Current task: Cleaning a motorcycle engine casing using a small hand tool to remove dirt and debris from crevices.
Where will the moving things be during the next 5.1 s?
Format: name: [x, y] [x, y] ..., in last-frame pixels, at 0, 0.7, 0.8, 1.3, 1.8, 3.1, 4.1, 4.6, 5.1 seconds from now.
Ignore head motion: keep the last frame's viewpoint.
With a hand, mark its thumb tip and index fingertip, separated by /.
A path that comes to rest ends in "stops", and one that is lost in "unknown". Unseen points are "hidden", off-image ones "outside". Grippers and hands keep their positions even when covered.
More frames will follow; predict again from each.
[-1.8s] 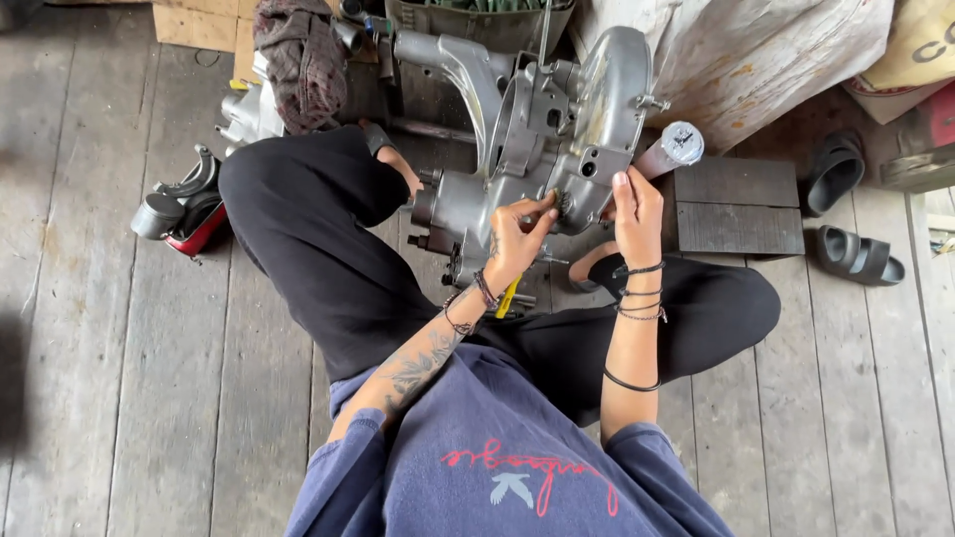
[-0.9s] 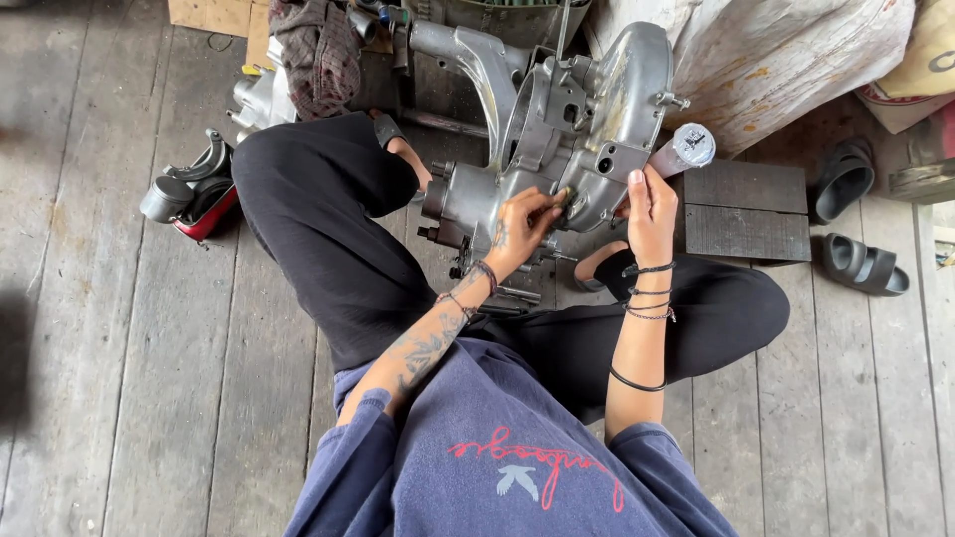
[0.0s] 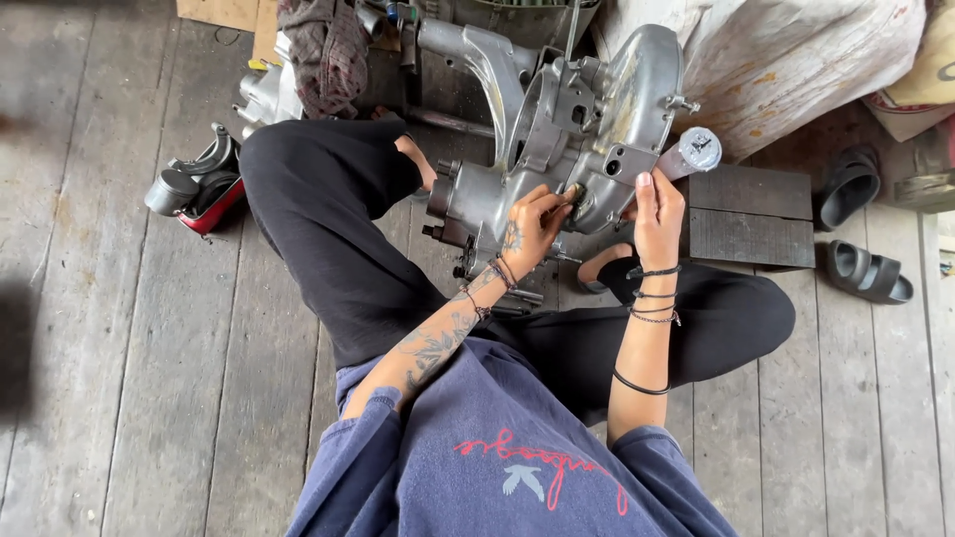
small yellow-handled brush: [537, 236] [517, 258] [516, 257] [512, 231] [506, 212] [509, 181] [507, 204] [518, 175] [519, 167]
left hand: [570, 205]/[569, 202] [556, 231]/[561, 222] [552, 232]/[566, 224] [561, 228]/[561, 230] [552, 222]/[562, 220] [549, 180]/[551, 187] [560, 208]/[560, 208] [575, 174]/[583, 175] [572, 173]/[575, 176]
right hand: [645, 177]/[632, 162] [646, 174]/[631, 169] [648, 174]/[630, 175] [648, 173]/[632, 190] [653, 166]/[640, 190] stops

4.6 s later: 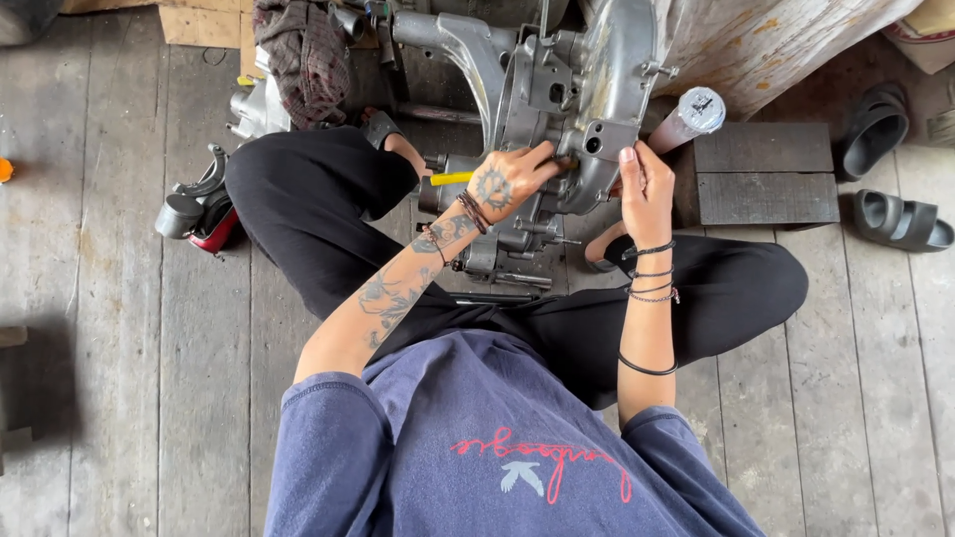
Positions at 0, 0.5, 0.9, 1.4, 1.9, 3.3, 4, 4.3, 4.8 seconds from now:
small yellow-handled brush: [495, 173] [497, 164] [525, 200] [524, 196] [523, 217] [539, 221] [543, 215] [551, 236] [607, 217]
left hand: [553, 165]/[562, 165] [552, 164]/[555, 167] [562, 163]/[562, 156] [554, 139]/[551, 140] [550, 168]/[545, 168] [562, 163]/[561, 159] [562, 162]/[558, 161] [551, 172]/[545, 174] [570, 166]/[563, 166]
right hand: [630, 148]/[626, 183] [632, 146]/[626, 179] [626, 145]/[620, 175] [626, 147]/[622, 181] [628, 149]/[622, 180] [625, 165]/[615, 184] [624, 161]/[617, 182] [619, 194]/[628, 179] [565, 204]/[566, 200]

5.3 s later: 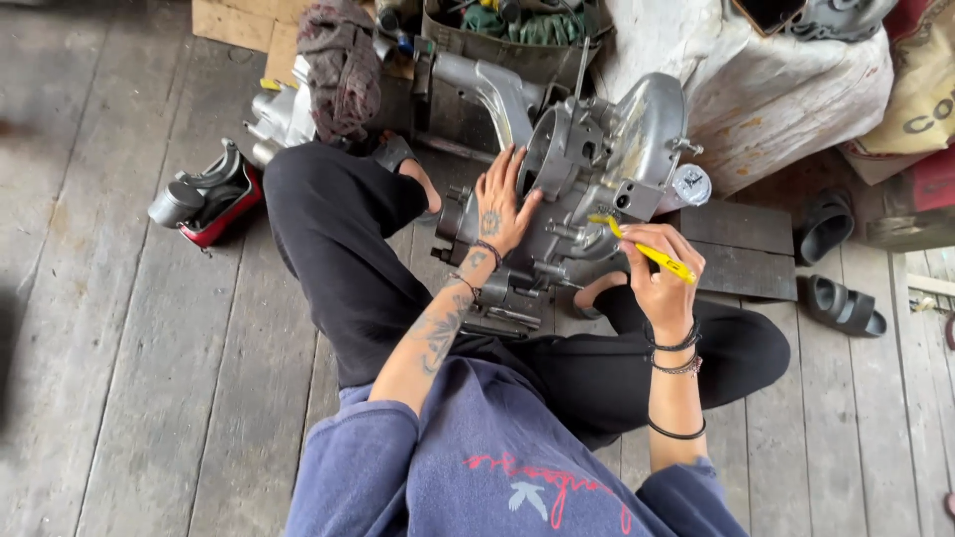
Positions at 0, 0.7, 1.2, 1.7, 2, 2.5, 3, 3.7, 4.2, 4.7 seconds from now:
left hand: [544, 189]/[526, 147] [542, 192]/[539, 170] [539, 204]/[532, 199] [545, 211]/[536, 209] [547, 207]/[539, 206] [546, 213]/[537, 211] [548, 204]/[537, 204] [545, 199]/[538, 195] [549, 201]/[541, 198] [529, 193]/[522, 165]

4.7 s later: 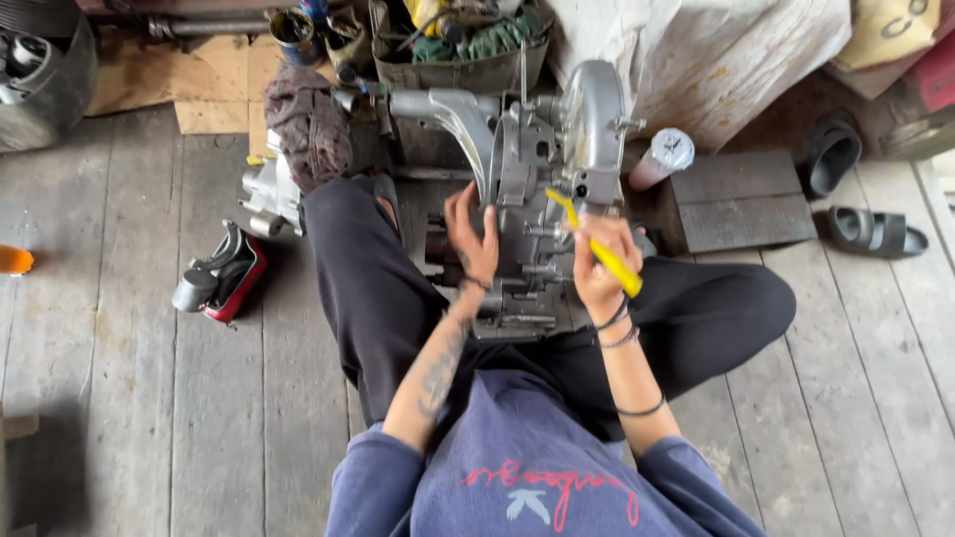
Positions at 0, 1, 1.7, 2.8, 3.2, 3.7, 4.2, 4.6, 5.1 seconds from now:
small yellow-handled brush: [595, 246] [534, 247] [540, 244] [513, 226] [513, 223] [503, 187] [498, 172] [519, 240] [514, 239]
left hand: [490, 207]/[476, 183] [540, 202]/[533, 189] [546, 196]/[540, 191] [547, 182]/[550, 174] [543, 184]/[548, 172] [549, 179]/[544, 176] [547, 178]/[546, 173] [543, 195]/[542, 195] [545, 193]/[544, 187]
right hand: [575, 229]/[576, 226] [574, 288]/[590, 238] [587, 195]/[578, 191] [587, 205]/[580, 197] [588, 202]/[580, 191] [587, 202]/[582, 203] [588, 203]/[581, 209] stops

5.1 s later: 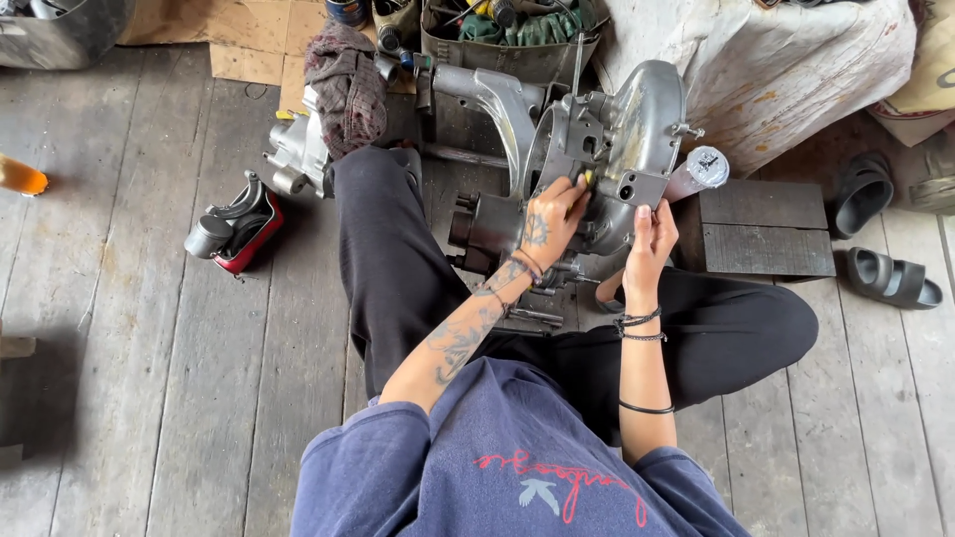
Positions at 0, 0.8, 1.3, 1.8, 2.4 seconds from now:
small yellow-handled brush: [551, 231] [547, 242] [542, 225] [531, 202] [530, 198]
left hand: [591, 189]/[590, 183] [580, 197]/[580, 191] [581, 198]/[581, 203] stops

